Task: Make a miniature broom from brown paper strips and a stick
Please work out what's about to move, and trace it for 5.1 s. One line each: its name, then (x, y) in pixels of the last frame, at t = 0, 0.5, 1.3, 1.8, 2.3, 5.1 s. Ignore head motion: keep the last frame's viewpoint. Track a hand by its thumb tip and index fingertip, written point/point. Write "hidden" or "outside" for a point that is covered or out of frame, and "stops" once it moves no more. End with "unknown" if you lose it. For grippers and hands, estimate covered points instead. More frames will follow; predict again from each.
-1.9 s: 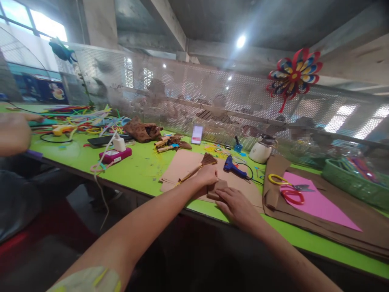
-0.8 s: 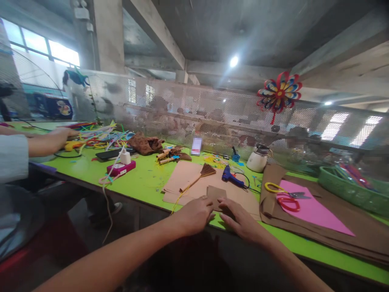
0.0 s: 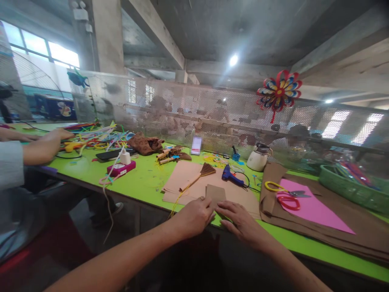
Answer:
small folded brown paper: (216, 195) (216, 198) (217, 197) (217, 200) (216, 198) (217, 177)
left hand: (215, 215)/(213, 215) (212, 214)/(209, 216) (211, 212)/(207, 215) (210, 212)/(207, 215) (210, 211)/(208, 215) (222, 173)/(222, 174)
right hand: (222, 223)/(215, 210) (229, 219)/(223, 215) (236, 207)/(233, 208) unknown

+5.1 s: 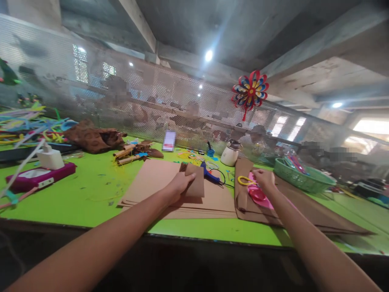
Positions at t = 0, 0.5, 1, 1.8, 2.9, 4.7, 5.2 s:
small folded brown paper: (194, 181) (193, 175) (182, 165) (183, 163) (186, 166) hidden (227, 178)
large brown paper sheets: (286, 207) (286, 207) (286, 207) (284, 204) (280, 200) (294, 184) (279, 190)
scissors with red and yellow handles: hidden (254, 188) (255, 189) (285, 202) stops
left hand: (199, 175)/(199, 176) (195, 170)/(197, 172) (181, 160)/(182, 161) (183, 157)/(182, 156) (186, 158)/(187, 161) unknown

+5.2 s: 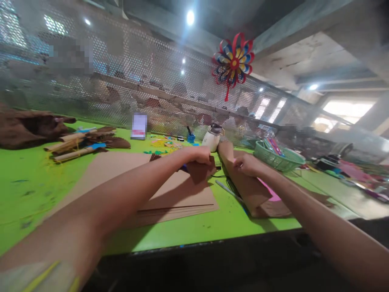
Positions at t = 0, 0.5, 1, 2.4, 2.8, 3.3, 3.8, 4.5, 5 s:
small folded brown paper: (202, 170) (189, 174) (149, 165) (153, 193) (148, 187) (146, 182) (156, 192) (164, 204) (164, 207)
red and black utility knife: hidden (201, 186) (194, 189) (218, 190) (203, 203) (206, 209) (202, 210) (196, 214) (187, 219)
large brown paper sheets: (252, 188) (267, 198) stops
left hand: (210, 166)/(209, 164) (199, 161)/(196, 161) (147, 156)/(148, 155) (149, 173)/(161, 179) (145, 160)/(156, 167) (144, 158)/(157, 165) (157, 168)/(164, 172) (157, 187)/(162, 189) (164, 195)/(161, 195)
right hand: (242, 168)/(234, 168) (203, 178)/(201, 182) (192, 184)/(198, 188) (230, 200)/(224, 187) (218, 214)/(210, 199) (223, 224)/(214, 206) (221, 220)/(207, 206) (199, 221)/(195, 211) (196, 226)/(190, 222)

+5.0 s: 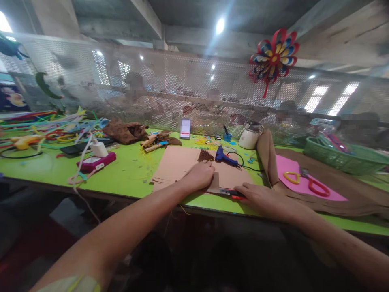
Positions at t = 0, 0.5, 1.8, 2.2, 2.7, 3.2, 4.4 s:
red and black utility knife: (234, 193) (234, 196) (233, 195) (238, 202) (232, 202) (231, 205) (243, 182)
left hand: (214, 174)/(210, 175) (218, 178)/(215, 175) (217, 177)/(217, 172) (204, 186)/(210, 179) (209, 187)/(215, 181) (209, 185)/(215, 181) (204, 189)/(201, 180)
right hand: (243, 198)/(237, 196) (238, 202)/(230, 193) (236, 201)/(230, 194) (241, 206)/(232, 198) (235, 208)/(228, 200) (236, 211)/(227, 204) (242, 187)/(237, 184)

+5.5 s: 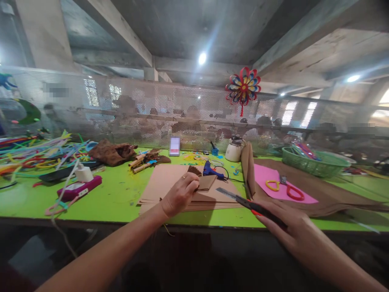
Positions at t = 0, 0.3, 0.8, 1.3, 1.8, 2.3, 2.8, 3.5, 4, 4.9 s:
small folded brown paper: (205, 183) (206, 183) (205, 184) (205, 186) (206, 195) (204, 200) stops
red and black utility knife: (251, 205) (246, 206) (244, 206) (240, 207) (232, 206) (233, 210) (231, 216) (235, 219) (227, 219) (217, 218)
left hand: (196, 190)/(200, 190) (195, 190)/(201, 190) (196, 190)/(200, 192) (198, 191)/(199, 195) (203, 200)/(202, 201) (196, 202)/(203, 205) (201, 203)/(207, 199) stops
right hand: (262, 220)/(251, 206) (255, 219)/(244, 205) (255, 219)/(245, 206) (251, 219)/(241, 207) (233, 211)/(226, 205) (231, 215)/(225, 210) (233, 220)/(227, 212) (238, 223)/(231, 217) (232, 224)/(225, 218) (221, 222)/(215, 219)

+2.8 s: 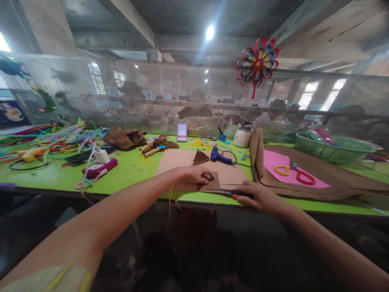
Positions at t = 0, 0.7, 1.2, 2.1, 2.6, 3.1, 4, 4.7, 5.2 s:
small folded brown paper: (210, 182) (210, 182) (210, 182) (211, 183) (210, 184) (210, 182) (212, 184) (210, 187) (210, 190)
red and black utility knife: (236, 193) (240, 196) (233, 195) (224, 194) (244, 166) (247, 156) (236, 154) stops
left hand: (207, 183)/(213, 180) (209, 183)/(213, 179) (208, 183)/(213, 179) (209, 183)/(213, 180) (210, 180)/(211, 179) (212, 178)/(207, 175) (215, 182)/(214, 170) (199, 169)/(203, 168) (208, 179)/(202, 177)
right hand: (238, 198)/(232, 192) (243, 201)/(236, 196) (237, 201)/(230, 197) (226, 199)/(221, 197) (244, 169)/(243, 173) (245, 160)/(247, 155) (239, 150)/(242, 148) (209, 182)/(203, 164) (210, 183)/(207, 173)

